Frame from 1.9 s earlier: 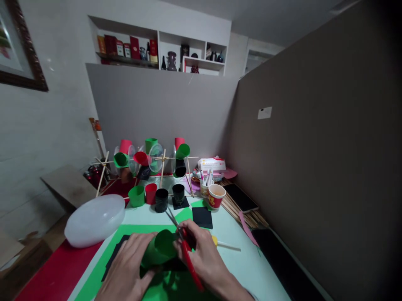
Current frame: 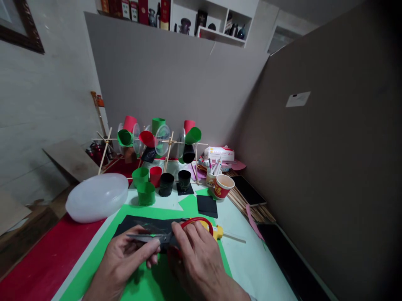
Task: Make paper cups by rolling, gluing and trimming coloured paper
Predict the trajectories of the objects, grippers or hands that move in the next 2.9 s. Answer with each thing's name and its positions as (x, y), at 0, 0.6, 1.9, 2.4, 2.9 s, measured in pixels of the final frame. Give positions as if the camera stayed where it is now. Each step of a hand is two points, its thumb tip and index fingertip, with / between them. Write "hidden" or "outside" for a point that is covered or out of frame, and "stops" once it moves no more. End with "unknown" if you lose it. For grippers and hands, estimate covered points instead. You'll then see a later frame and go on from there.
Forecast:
red-handled scissors: (174, 237) (172, 239) (205, 206) (224, 202) (243, 199)
right hand: (177, 241)/(172, 224) (177, 244)/(169, 227) (209, 217)/(204, 199) (217, 200)/(220, 191) (235, 192)/(238, 183)

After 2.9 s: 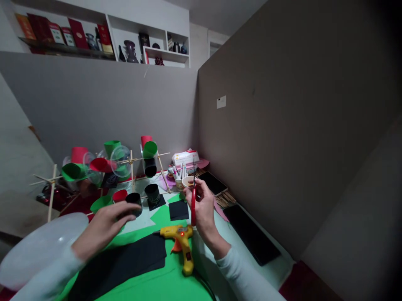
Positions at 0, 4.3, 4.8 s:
red-handled scissors: (193, 195) (157, 232) (165, 221)
black paper cup with swirl pattern: (153, 194) (135, 251) (136, 251)
right hand: (186, 191)/(188, 182) (137, 255)/(149, 224) (146, 229)/(156, 217)

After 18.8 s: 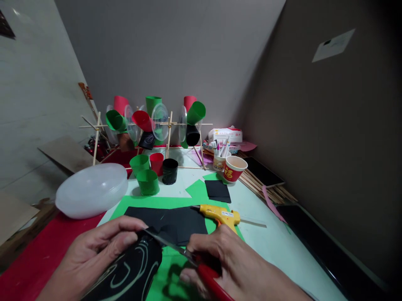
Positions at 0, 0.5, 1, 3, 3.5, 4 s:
black paper cup with swirl pattern: (129, 269) (121, 272) hidden hidden (126, 276) (125, 273)
left hand: (140, 227)/(141, 229) (135, 222)/(138, 216) unknown
right hand: (183, 277)/(200, 281) (174, 300)/(202, 279) outside/(203, 277) outside/(202, 277) outside/(204, 280) (177, 290)/(205, 280)

